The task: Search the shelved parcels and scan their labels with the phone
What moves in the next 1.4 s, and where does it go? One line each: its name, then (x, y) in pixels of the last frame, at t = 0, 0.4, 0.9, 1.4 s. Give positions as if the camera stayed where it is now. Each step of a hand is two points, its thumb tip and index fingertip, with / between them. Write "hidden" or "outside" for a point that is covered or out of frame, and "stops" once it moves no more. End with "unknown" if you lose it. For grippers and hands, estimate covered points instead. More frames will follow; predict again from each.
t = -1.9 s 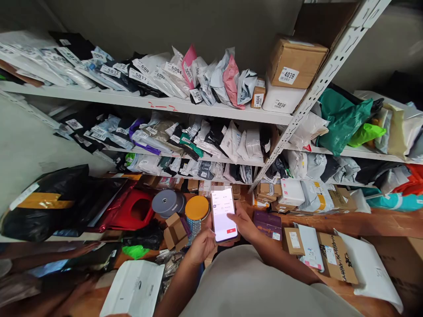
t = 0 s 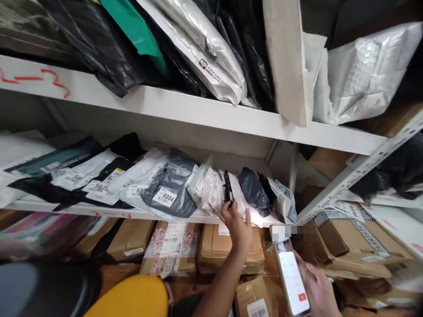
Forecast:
smartphone: (293, 280) (308, 289) (304, 248) (298, 219)
dark gray plastic parcel with blue-white label: (253, 188) (256, 185) (259, 183) (263, 181)
left hand: (244, 209)/(237, 202) (261, 201)/(248, 185) unknown
right hand: (304, 261)/(291, 256) (321, 272)/(307, 267) (318, 241)/(299, 233) (318, 213)/(296, 210)

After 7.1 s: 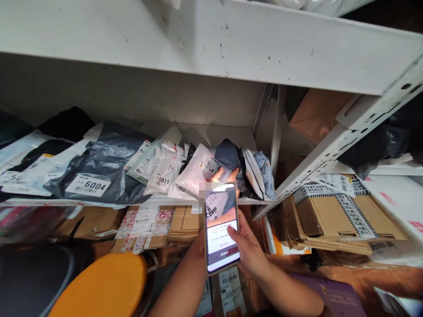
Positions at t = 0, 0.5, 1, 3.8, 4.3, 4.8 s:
smartphone: (221, 229) (219, 232) (208, 248) (248, 193) (250, 202) (244, 227)
right hand: (227, 230)/(225, 211) (226, 267)/(222, 215) (219, 283)/(208, 233) (264, 184)/(245, 178) (263, 231)/(247, 183) (257, 258)/(242, 207)

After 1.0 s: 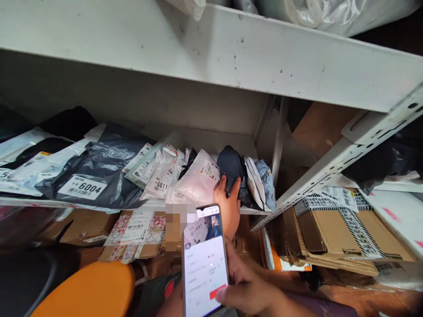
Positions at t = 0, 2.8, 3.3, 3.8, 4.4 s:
smartphone: (205, 262) (250, 203) (251, 213) (244, 240) (232, 244)
right hand: (216, 306)/(206, 246) (267, 195)/(247, 187) (265, 246)/(248, 192) (259, 278)/(242, 218) (257, 294)/(224, 229)

